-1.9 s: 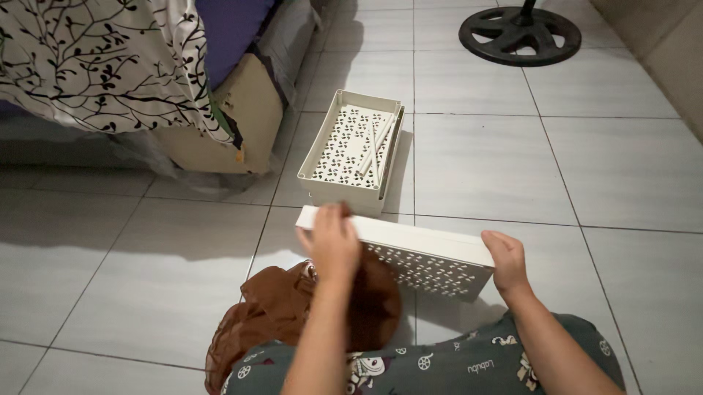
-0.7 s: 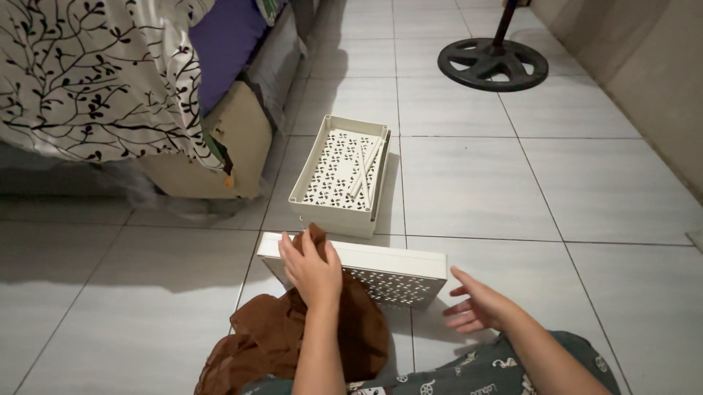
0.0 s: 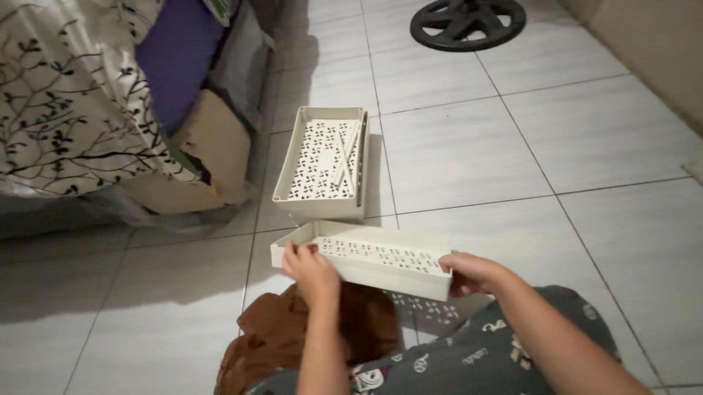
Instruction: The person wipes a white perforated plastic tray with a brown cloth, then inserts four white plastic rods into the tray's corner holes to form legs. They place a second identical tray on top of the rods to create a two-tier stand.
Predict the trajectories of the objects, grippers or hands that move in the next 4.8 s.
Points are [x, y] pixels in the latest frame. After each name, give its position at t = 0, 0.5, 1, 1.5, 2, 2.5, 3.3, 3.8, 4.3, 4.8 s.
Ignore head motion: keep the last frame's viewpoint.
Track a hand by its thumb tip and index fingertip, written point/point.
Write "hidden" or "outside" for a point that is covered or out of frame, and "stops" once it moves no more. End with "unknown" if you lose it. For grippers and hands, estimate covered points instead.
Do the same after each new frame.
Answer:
white perforated plastic tray: [368, 258] [394, 239] [392, 207] [385, 219] [407, 212] [401, 208] [396, 205] [407, 212] [394, 221] [405, 222]
brown cloth: [299, 331] [309, 323] [322, 309] [317, 315] [312, 317] [332, 313] [354, 303] [318, 321] [313, 331] [302, 338]
left hand: [318, 252]/[314, 250] [248, 282]/[252, 280] [312, 246]/[306, 250] [460, 300]/[474, 264] [374, 259]/[380, 250] [474, 287]/[481, 263] [476, 280]/[482, 256] [383, 260]/[385, 246] [470, 298]/[479, 274] [386, 269]/[385, 266]
right hand: [445, 269]/[444, 271] [465, 235]/[463, 211] [473, 213]/[473, 198] [469, 223]/[469, 210] [494, 220]/[492, 212] [483, 222]/[485, 209] [467, 220]/[472, 205] [492, 221]/[492, 207] [482, 228]/[480, 213] [489, 228]/[487, 216]

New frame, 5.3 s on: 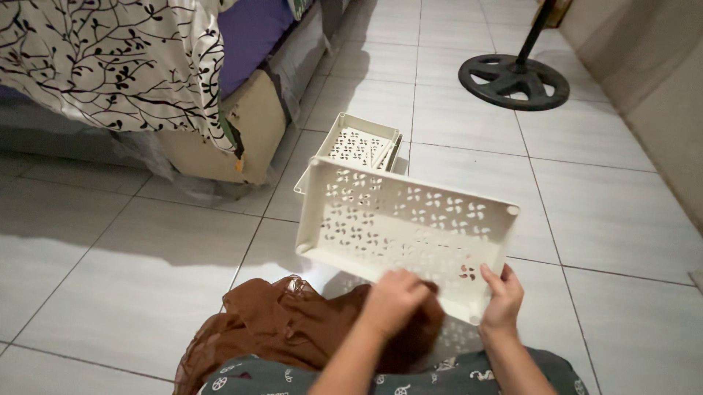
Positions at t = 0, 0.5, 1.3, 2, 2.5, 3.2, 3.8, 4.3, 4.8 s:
white perforated plastic tray: [403, 234] [401, 235] [405, 231] [403, 223] [405, 221] [411, 225] [408, 225] [405, 226] [419, 219]
brown cloth: [305, 323] [311, 319] [288, 315] [280, 319] [306, 317] [305, 321] [311, 315] [287, 307] [302, 311]
left hand: [419, 297]/[420, 293] [446, 310]/[449, 305] [341, 264]/[346, 257] [357, 274]/[362, 267] [404, 288]/[411, 278] [433, 299]/[428, 282] [449, 337]/[449, 298] [328, 249]/[332, 234] [414, 284]/[417, 274]
right hand: [486, 267]/[486, 256] [480, 265]/[482, 253] [490, 267]/[484, 255] [491, 258]/[470, 260] [495, 268]/[474, 266] [495, 271]/[477, 269] [489, 268]/[475, 268] [493, 271]/[483, 263] [500, 269]/[481, 263]

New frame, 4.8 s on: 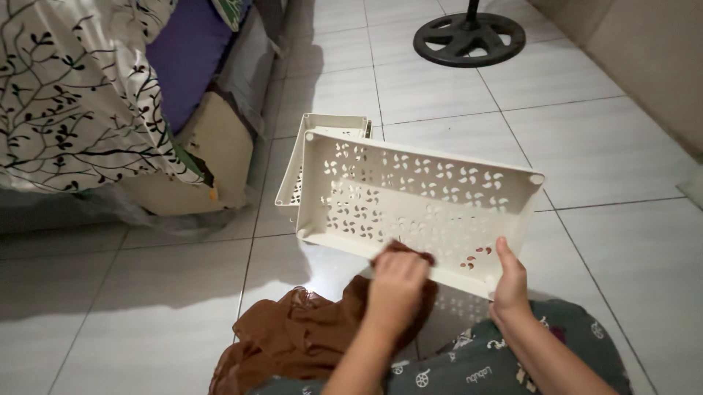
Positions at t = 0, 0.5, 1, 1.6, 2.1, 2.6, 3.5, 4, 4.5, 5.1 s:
white perforated plastic tray: [412, 211] [405, 219] [412, 214] [389, 225] [403, 224] [402, 222] [381, 240] [388, 226] [381, 249] [389, 253]
brown cloth: [316, 332] [305, 333] [311, 332] [318, 331] [317, 333] [313, 339] [302, 341] [309, 339] [313, 342] [316, 346]
left hand: [421, 277]/[422, 267] [394, 269]/[401, 259] [372, 260]/[379, 250] [442, 296]/[451, 284] [427, 295]/[428, 277] [400, 264]/[395, 266] [412, 309]/[425, 287] [351, 263]/[348, 255] [400, 284]/[389, 271] [361, 270]/[356, 263]
right hand: [502, 241]/[483, 239] [490, 242]/[477, 246] [498, 242]/[475, 243] [480, 242]/[467, 248] [488, 242]/[475, 242] [488, 244]/[465, 246] [465, 253]/[454, 257] [473, 250]/[460, 246] [465, 268]/[454, 263] [474, 273]/[460, 269]

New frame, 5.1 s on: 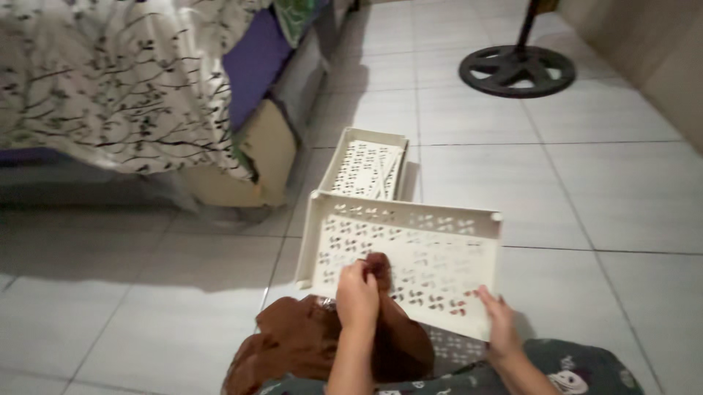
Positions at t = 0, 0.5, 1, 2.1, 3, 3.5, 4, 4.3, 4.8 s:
white perforated plastic tray: [400, 261] [390, 249] [395, 244] [395, 244] [386, 255] [407, 237] [406, 249] [412, 245] [404, 245]
left hand: [371, 273]/[367, 266] [458, 306]/[456, 287] [412, 286]/[394, 277] [441, 306]/[440, 287] [437, 300]/[442, 297] [469, 334]/[471, 320] [364, 283]/[363, 270] [436, 311]/[440, 301] [339, 277]/[343, 271]
right hand: [482, 290]/[469, 285] [467, 282]/[452, 277] [470, 280]/[459, 272] [476, 286]/[459, 281] [473, 286]/[465, 277] [490, 281]/[480, 275] [486, 284]/[477, 277] [486, 282]/[478, 275] [488, 279]/[479, 270]

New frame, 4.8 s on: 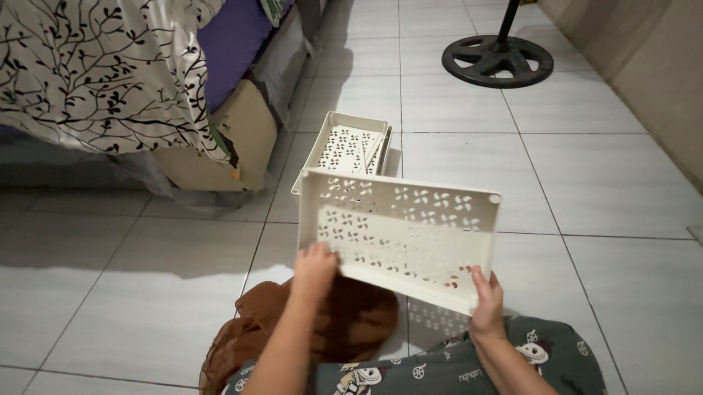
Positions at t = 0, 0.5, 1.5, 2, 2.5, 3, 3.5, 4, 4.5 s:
white perforated plastic tray: [395, 237] [401, 231] [476, 222] [465, 224] [474, 222] [479, 228] [455, 242] [435, 272] [444, 271]
brown cloth: [308, 324] [287, 327] [296, 328] [294, 324] [300, 325] [294, 329] [286, 330] stops
left hand: [330, 268]/[334, 262] [329, 273]/[333, 266] [385, 291]/[387, 284] [404, 323]/[421, 300] [396, 307]/[405, 303] [394, 299]/[396, 299] [369, 271]/[371, 266] [332, 294]/[319, 276] [330, 295]/[323, 282]
right hand: [477, 270]/[468, 262] [482, 266]/[481, 254] [440, 286]/[437, 279] [445, 281]/[443, 280] [442, 283]/[445, 279] [449, 280]/[447, 280] [452, 282]/[446, 285] [459, 285]/[448, 290] [458, 283]/[449, 292]

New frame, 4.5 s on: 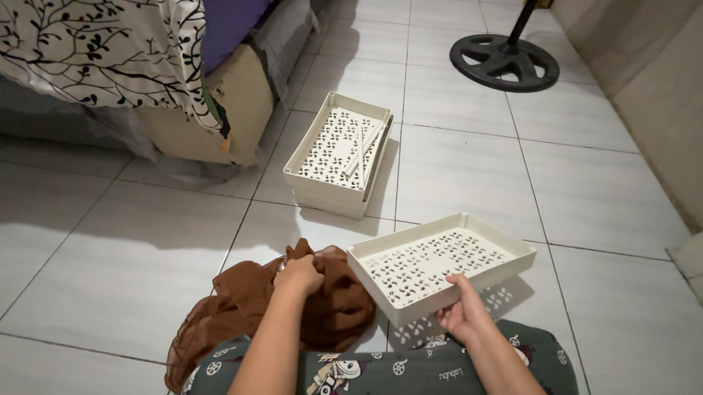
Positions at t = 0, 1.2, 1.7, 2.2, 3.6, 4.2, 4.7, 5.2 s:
white perforated plastic tray: [437, 264] [470, 218] [480, 220] [454, 221] [489, 229] [423, 210] [445, 188] [456, 192]
brown cloth: [269, 305] [278, 310] [276, 310] [272, 314] [297, 298] [307, 289] [323, 285] [320, 287]
left hand: [319, 276]/[313, 263] [373, 265]/[369, 268] [362, 268]/[362, 255] [357, 262]/[353, 263] [397, 282]/[402, 274] [408, 304]/[414, 300] [417, 267]/[419, 262] [426, 278]/[429, 265]
right hand: [450, 277]/[439, 285] [438, 288]/[452, 259] [419, 294]/[418, 292] [424, 299]/[417, 303] [428, 284]/[415, 289] [423, 273]/[428, 272] [454, 273]/[453, 259] [465, 272]/[462, 260]

